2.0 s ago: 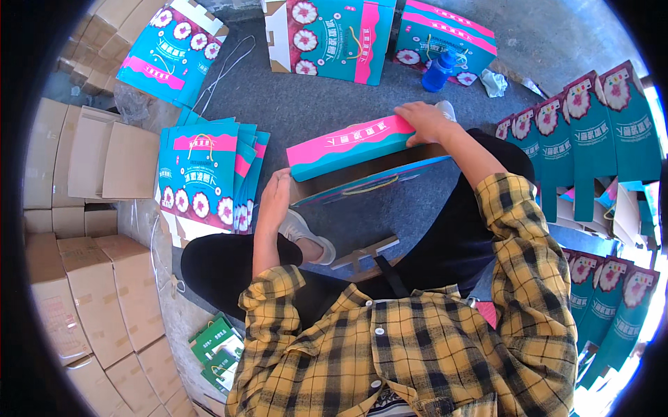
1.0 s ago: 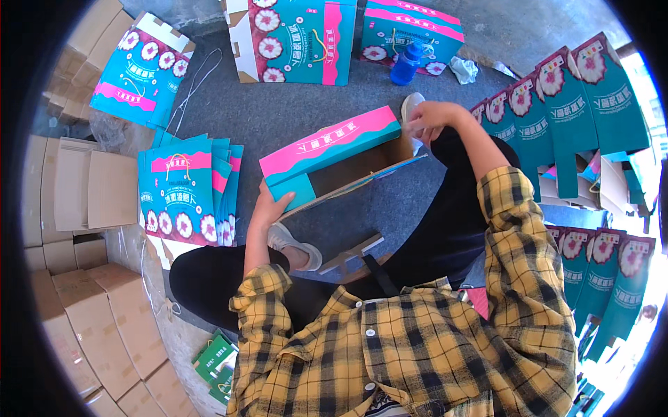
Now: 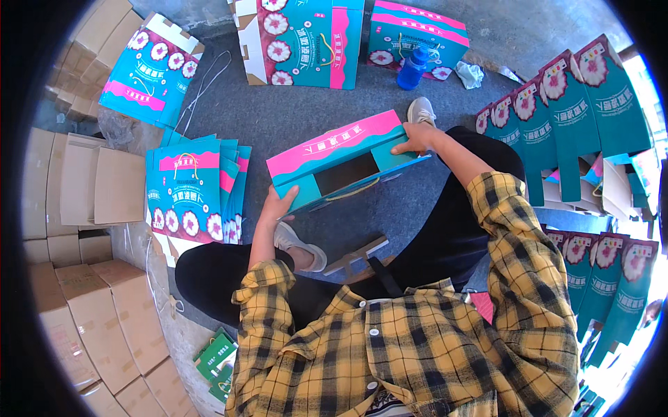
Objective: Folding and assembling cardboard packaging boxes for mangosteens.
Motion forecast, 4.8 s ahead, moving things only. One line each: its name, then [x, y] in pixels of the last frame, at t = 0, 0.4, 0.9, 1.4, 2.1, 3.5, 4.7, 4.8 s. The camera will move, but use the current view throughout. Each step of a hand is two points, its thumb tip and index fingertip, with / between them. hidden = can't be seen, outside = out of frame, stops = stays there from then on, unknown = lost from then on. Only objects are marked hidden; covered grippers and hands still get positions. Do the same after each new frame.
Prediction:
teal and pink mangosteen gift box: [344, 165] [348, 162] [345, 165] [346, 165] [344, 162] [358, 77] [436, 145] [436, 145]
left hand: [298, 183]/[283, 178] [288, 173]/[283, 178] [288, 174]/[284, 181] [281, 169]/[275, 175] [290, 176]/[284, 180] [273, 106]/[286, 104] [384, 161]/[381, 154] [393, 161]/[391, 153]
right hand: [394, 150]/[405, 130] [393, 146]/[405, 141] [387, 132]/[405, 135] [388, 126]/[405, 129] [390, 149]/[402, 145] [418, 46]/[428, 19] [480, 165]/[495, 162] [484, 166]/[495, 167]

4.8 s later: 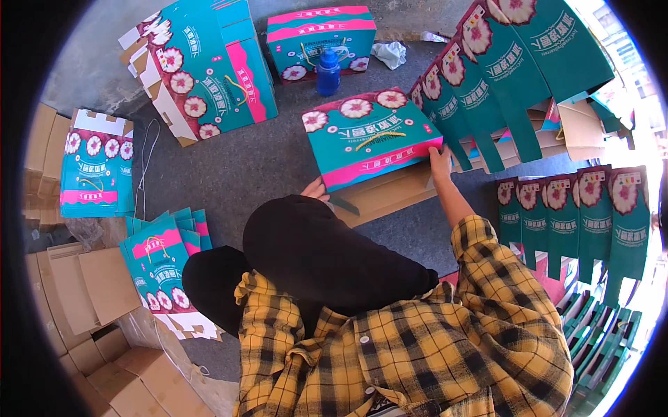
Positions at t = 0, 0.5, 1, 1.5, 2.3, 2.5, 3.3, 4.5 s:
teal and pink mangosteen gift box: [372, 144] [373, 146] [371, 143] [389, 133] [390, 133] [389, 129] [399, 129] [385, 135]
left hand: [328, 182]/[328, 171] [312, 181]/[313, 182] [295, 200]/[298, 201] [285, 224]/[291, 225] [280, 238]/[287, 238] [278, 242]/[285, 242] [270, 235]/[279, 232] [312, 240]/[297, 207]
right hand: [430, 143]/[443, 139] [393, 161]/[393, 177] [395, 150]/[386, 164] [413, 143]/[400, 154] [415, 141]/[405, 155] [416, 137]/[402, 152] [418, 163]/[418, 167] [434, 129]/[443, 127]

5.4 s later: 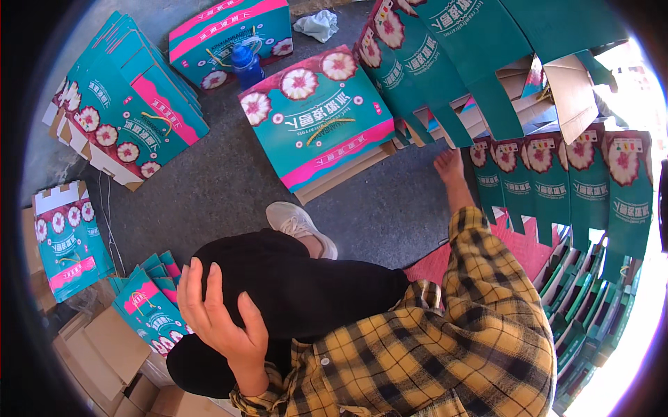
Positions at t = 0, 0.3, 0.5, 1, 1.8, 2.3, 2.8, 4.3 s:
stack of assembled teal gift boxes: [475, 63] [478, 61] [480, 66] [477, 75] [492, 83] [465, 88] [448, 73] [440, 110]
left hand: [237, 292]/[213, 264] [237, 298]/[210, 271] [235, 302]/[209, 275] [234, 303]/[206, 277] [233, 293]/[211, 266] [240, 278]/[219, 255] [292, 234]/[273, 202] [269, 231]/[251, 204]
right hand: [453, 142]/[446, 145] [445, 120]/[433, 117] [445, 120]/[434, 117] [444, 153]/[443, 148] [430, 176]/[434, 166] [485, 179]/[477, 180] [475, 180]/[482, 176] [451, 180]/[452, 176]

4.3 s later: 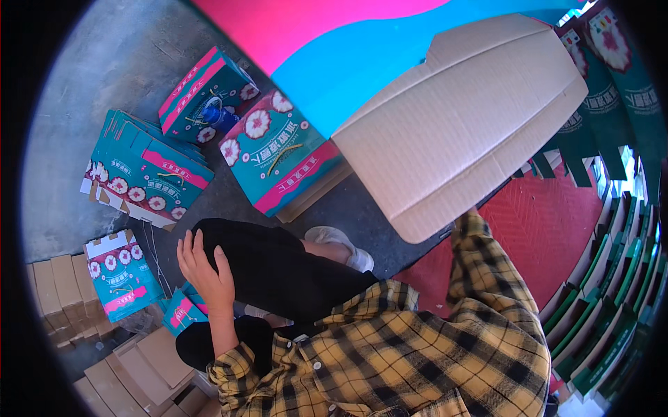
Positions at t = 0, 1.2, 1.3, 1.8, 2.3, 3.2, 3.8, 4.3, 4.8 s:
teal and pink mangosteen gift box: [282, 158] [282, 158] [282, 158] [282, 158] [282, 158] [282, 158] [282, 158] [275, 154] [275, 147]
stack of assembled teal gift boxes: [407, 94] [508, 171] [512, 177] [515, 174] [512, 175] [537, 152] [532, 163] stops
left hand: [217, 247]/[200, 228] [226, 241]/[207, 225] [227, 242]/[207, 226] [225, 243]/[206, 226] [224, 241]/[207, 225] [231, 239]/[213, 223] unknown
right hand: [450, 166]/[452, 161] [457, 217]/[459, 209] [461, 219]/[463, 211] [467, 226]/[469, 217] [470, 228]/[471, 219] [501, 218]/[504, 210] [439, 219]/[433, 219] [315, 154]/[322, 161] [310, 145]/[321, 149]

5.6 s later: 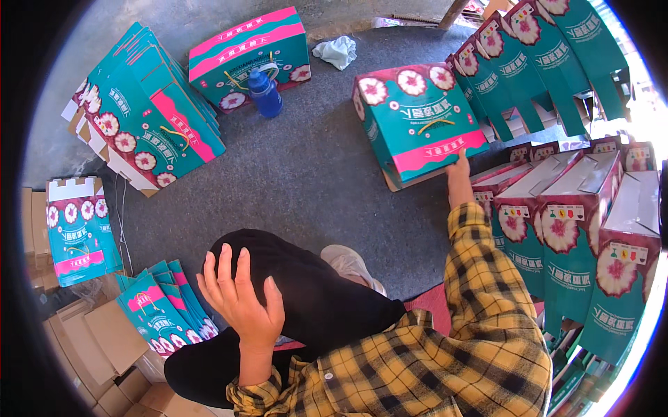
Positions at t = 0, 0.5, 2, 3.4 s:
flat teal mangosteen box blank: [159, 316] [159, 316] [159, 316] [155, 359]
left hand: [264, 276]/[243, 248] [267, 275]/[246, 247] [224, 350]/[224, 344] [187, 370]/[186, 365]
right hand: [464, 142]/[456, 139] [438, 147]/[432, 148] [204, 258]/[192, 242] [230, 307]/[228, 286]

